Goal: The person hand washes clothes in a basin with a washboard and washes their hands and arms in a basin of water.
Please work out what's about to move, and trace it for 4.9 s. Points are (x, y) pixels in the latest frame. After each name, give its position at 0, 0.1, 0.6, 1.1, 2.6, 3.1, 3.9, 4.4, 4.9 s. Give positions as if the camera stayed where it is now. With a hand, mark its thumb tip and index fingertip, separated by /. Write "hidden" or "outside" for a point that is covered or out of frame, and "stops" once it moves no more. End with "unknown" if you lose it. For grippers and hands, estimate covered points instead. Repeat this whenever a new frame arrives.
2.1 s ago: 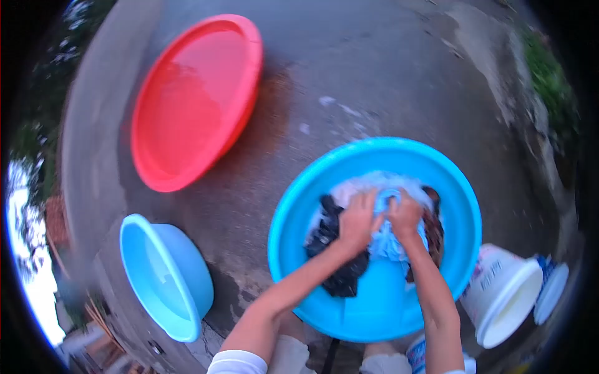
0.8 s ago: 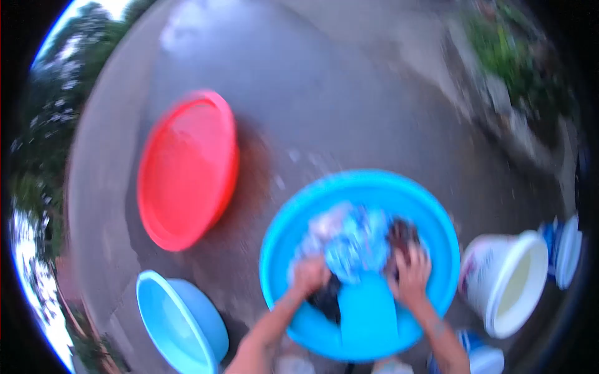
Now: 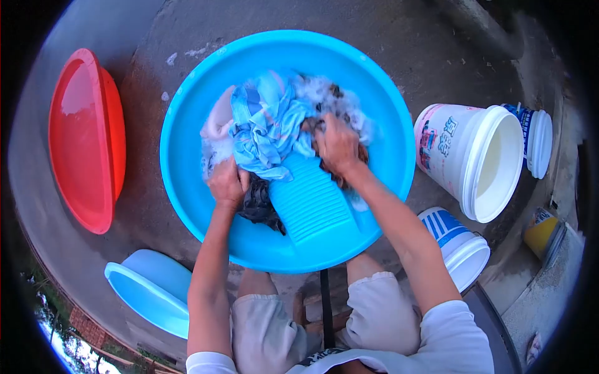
light blue patterned garment: (268, 126) (268, 126) (260, 132) (269, 139) (274, 141) (288, 137) (274, 86) (271, 90) (285, 94)
black garment: (256, 201) (256, 201) (254, 201) (247, 200) (206, 195) (206, 195) (206, 195) (232, 193) (237, 187)
pale pink garment: (219, 117) (219, 117) (219, 117) (219, 117) hidden (259, 151) (258, 117) (254, 120) (261, 129)
left hand: (243, 168)/(236, 156) (243, 168)/(236, 156) (242, 167)/(237, 161) (241, 169)/(236, 164) (250, 110)/(237, 104) (278, 175)/(274, 159) (264, 134)/(252, 117) (262, 185)/(257, 163) (263, 181)/(255, 158)
right hand: (315, 133)/(323, 121) (315, 132)/(321, 120) (269, 118)/(282, 112) (268, 119)/(279, 114) (255, 98)/(266, 88) (285, 173)/(288, 161) (277, 139)/(257, 108) (284, 129)/(262, 98) (317, 137)/(318, 101)

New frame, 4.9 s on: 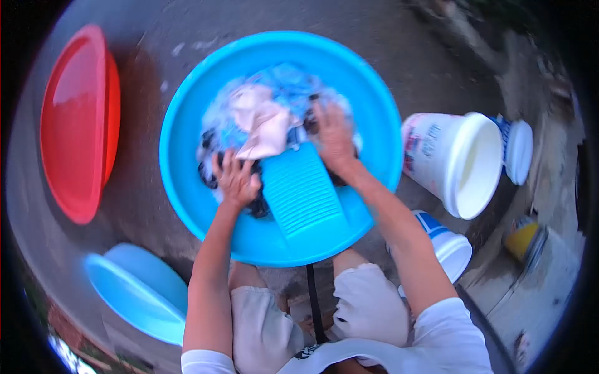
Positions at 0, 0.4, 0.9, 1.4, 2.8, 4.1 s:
black garment: (234, 176) (249, 190) (246, 206) stops
brown patterned garment: (328, 131) (337, 131) (335, 145) stops
left hand: (257, 174)/(251, 151) (239, 197)/(234, 202) (159, 98)/(173, 79) (132, 114)/(140, 93) (130, 114)/(139, 90) (141, 92)/(158, 72)
right hand: (311, 135)/(316, 101) (340, 172)/(335, 161) outside outside outside outside

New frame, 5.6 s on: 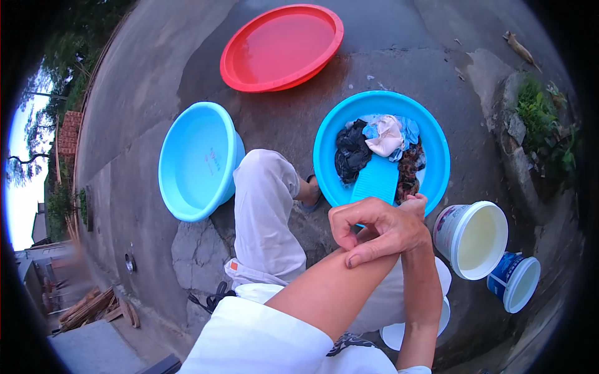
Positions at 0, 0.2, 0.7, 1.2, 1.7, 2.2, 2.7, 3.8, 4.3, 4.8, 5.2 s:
left hand: (407, 218)/(403, 212) (406, 218)/(403, 213) (402, 223)/(398, 220) (400, 224)/(396, 223) (390, 215)/(386, 215) (377, 218)/(376, 216) (370, 208)/(371, 201) (202, 189)/(201, 196) (229, 185)/(232, 185) (196, 171)/(199, 162) (217, 161)/(223, 162)
right hand: (348, 264)/(341, 251) (344, 271)/(334, 259) (337, 269)/(319, 260) (338, 261)/(318, 252) (377, 204)/(373, 204) (365, 203)/(356, 206) (387, 167)/(376, 180) (217, 135)/(220, 142) (233, 154)/(239, 152) (187, 158)/(184, 164) (221, 170)/(219, 169)

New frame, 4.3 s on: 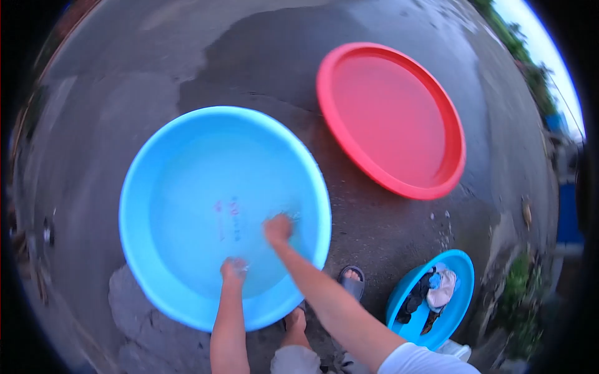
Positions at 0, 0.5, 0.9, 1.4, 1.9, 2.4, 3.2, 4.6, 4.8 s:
left hand: (233, 254)/(238, 255) (209, 244)/(226, 237) (243, 230)/(247, 229) (198, 230)/(209, 226) (224, 232)/(227, 236) (215, 229)/(228, 221) (190, 194)/(196, 193) (221, 234)/(220, 232) (228, 235)/(227, 232)
right hand: (265, 221)/(272, 219) (201, 216)/(190, 221) (235, 235)/(230, 228) (225, 224)/(215, 238) (215, 259)/(225, 255) (235, 217)/(228, 223) (201, 281)/(197, 290) (207, 256)/(209, 262) (186, 313)/(192, 320)

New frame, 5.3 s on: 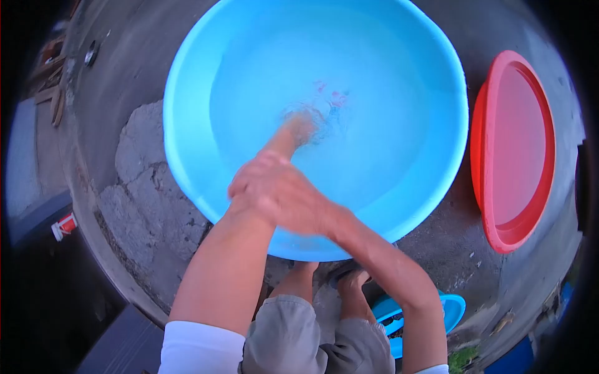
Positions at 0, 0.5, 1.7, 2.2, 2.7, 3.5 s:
left hand: (315, 126)/(317, 119) (318, 112)/(345, 122) (286, 208)/(278, 186) unknown
right hand: (254, 196)/(242, 194) (310, 121)/(305, 122) (360, 355)/(364, 351) unknown

